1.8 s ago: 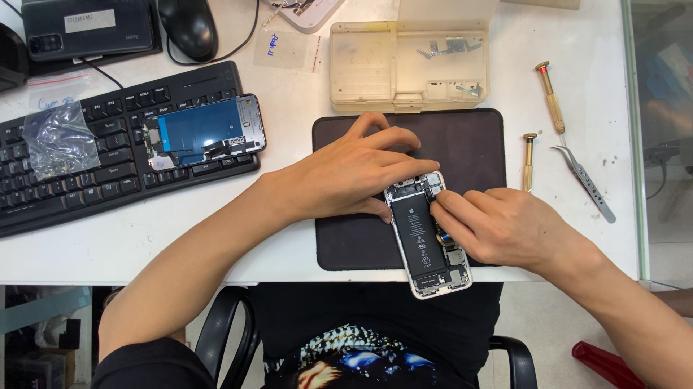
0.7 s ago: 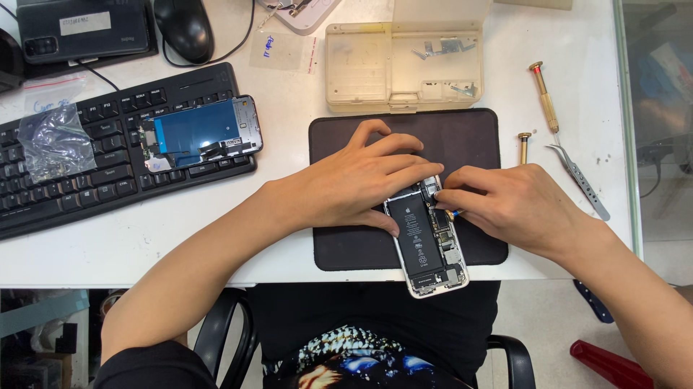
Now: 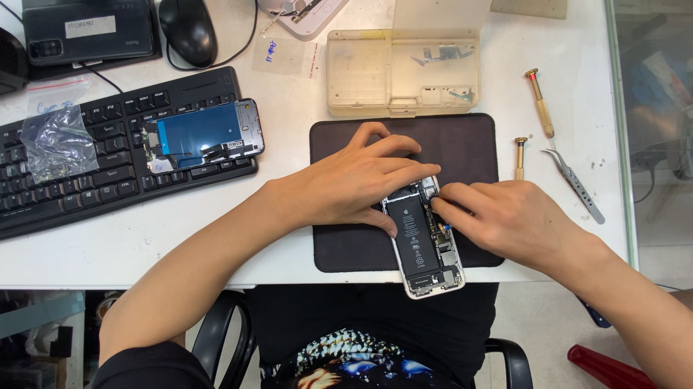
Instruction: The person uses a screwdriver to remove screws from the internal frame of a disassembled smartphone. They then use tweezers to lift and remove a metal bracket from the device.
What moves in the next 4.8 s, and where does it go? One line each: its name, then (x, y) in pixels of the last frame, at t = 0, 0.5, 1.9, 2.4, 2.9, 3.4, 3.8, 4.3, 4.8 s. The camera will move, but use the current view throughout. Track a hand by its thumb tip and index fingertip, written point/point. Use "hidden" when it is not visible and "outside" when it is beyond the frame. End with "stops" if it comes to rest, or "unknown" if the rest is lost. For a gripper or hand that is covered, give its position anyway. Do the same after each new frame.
opened smartphone body with battery: (422, 238) (424, 239) (436, 225) (434, 228) (439, 226) (441, 223) (457, 224) stops
gold screwdriver with blue band: (447, 226) (457, 219) (444, 210) (442, 204) (466, 192) (459, 228) (544, 195) (521, 181) (519, 167)
left hand: (389, 242)/(436, 170) (388, 241)/(435, 179) (440, 268)/(411, 174) (439, 269)/(409, 173) (440, 270)/(407, 174) (442, 263)/(425, 183) (428, 263)/(436, 199) (432, 263)/(431, 203) (426, 262)/(421, 202)
right hand: (462, 215)/(443, 200) (457, 213)/(442, 201) (438, 216)/(441, 200) (435, 213)/(440, 199) (448, 199)/(442, 192) (459, 226)/(451, 197) (530, 193)/(535, 166) (513, 179)/(517, 158) (508, 166)/(522, 161)

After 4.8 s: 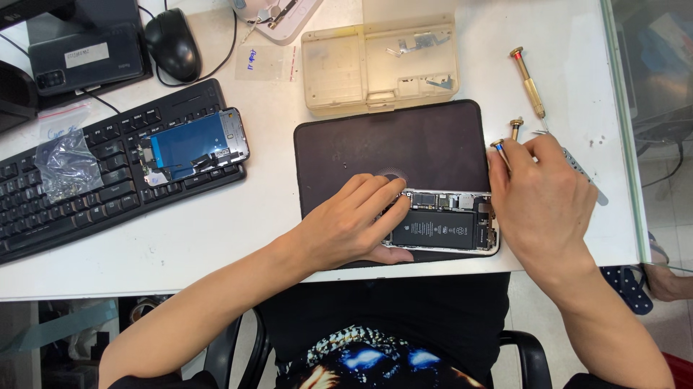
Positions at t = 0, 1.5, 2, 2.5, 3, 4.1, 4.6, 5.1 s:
opened smartphone body with battery: (437, 221) (419, 221) (421, 222) (412, 225) (407, 226) (403, 228) (403, 229) (416, 226)
gold screwdriver with blue band: (504, 157) (479, 153) stops
right hand: (491, 157)/(505, 151) (421, 213)/(413, 201) (420, 216)/(411, 202) (414, 209)/(416, 202) (407, 206)/(410, 198) (407, 204)/(417, 200) (408, 205)/(417, 200) (415, 202)/(414, 199)

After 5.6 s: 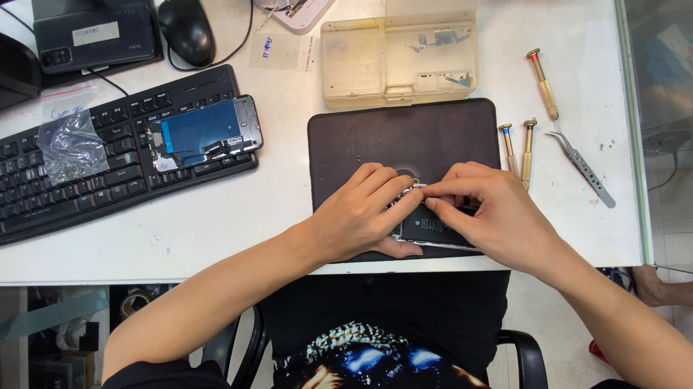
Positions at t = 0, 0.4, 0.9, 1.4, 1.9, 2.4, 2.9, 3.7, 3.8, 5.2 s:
opened smartphone body with battery: (433, 221) (448, 220) (447, 221) (442, 216) (438, 213) (440, 215) (439, 217) (445, 217) (446, 215) (422, 218)
small metal bracket: (414, 46) (414, 46) (414, 46) (414, 46) (414, 46) (414, 46) (406, 43) (456, 173) (454, 186) (420, 193)
right hand: (434, 206)/(423, 198) (434, 193)/(419, 194) (434, 188)/(423, 188) (374, 150)/(372, 142) (370, 149)/(360, 140) (483, 62)/(482, 50) (409, 45)/(412, 44) (468, 171)/(457, 168) (473, 186)/(460, 180) (422, 200)/(422, 194)

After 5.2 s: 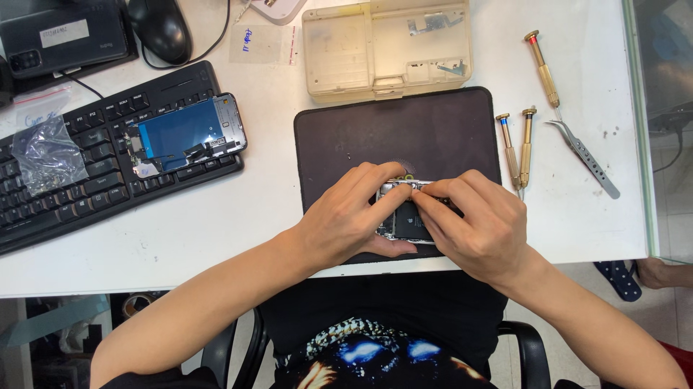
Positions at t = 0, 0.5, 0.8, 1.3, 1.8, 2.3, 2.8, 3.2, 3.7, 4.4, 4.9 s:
right hand: (417, 197)/(417, 191) (418, 199)/(413, 192) (416, 201)/(412, 192) (430, 210)/(422, 195) (427, 209)/(413, 193) (422, 211)/(410, 195) (434, 211)/(418, 197) (424, 212)/(414, 195) (423, 214)/(412, 200) (433, 211)/(416, 198) (424, 221)/(413, 198)

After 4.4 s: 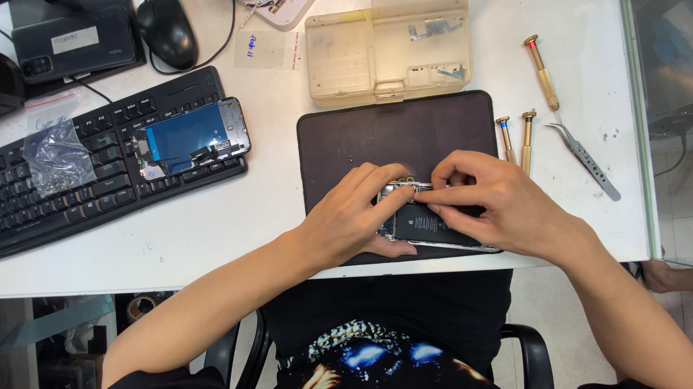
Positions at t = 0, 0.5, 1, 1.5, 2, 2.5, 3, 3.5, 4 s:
opened smartphone body with battery: (433, 218) (420, 219) (418, 219) (416, 219) (439, 219) (444, 222) stops
right hand: (436, 212)/(419, 199) (427, 222)/(416, 199) (423, 217)/(420, 203) (422, 215)/(419, 197) (432, 204)/(419, 198) (432, 203)/(418, 194) (435, 202)/(417, 194) (434, 201)/(416, 193) (543, 139)/(533, 129)

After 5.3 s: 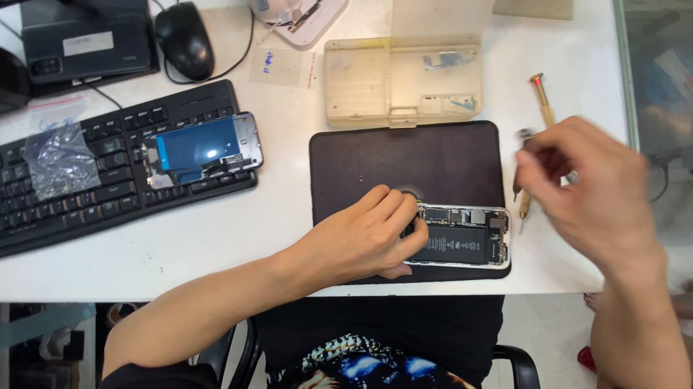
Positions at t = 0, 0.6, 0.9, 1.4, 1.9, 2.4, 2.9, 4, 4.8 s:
gold screwdriver with blue band: (522, 164) (392, 131) (378, 133) (372, 143) (444, 131) (482, 156) (475, 157) (452, 186) (429, 183)
left hand: (403, 272)/(411, 223) (403, 269)/(408, 220) (410, 263)/(404, 220) (404, 243)/(399, 220) (402, 269)/(403, 221) (403, 271)/(412, 219) (405, 275)/(412, 220) stops
right hand: (518, 151)/(528, 146) (397, 142)/(408, 122) (391, 147)/(397, 89) (388, 158)/(387, 114) (454, 145)/(479, 82) (472, 170)/(497, 124) (464, 169)/(486, 126) (439, 205)/(452, 168) (437, 218)/(422, 197)

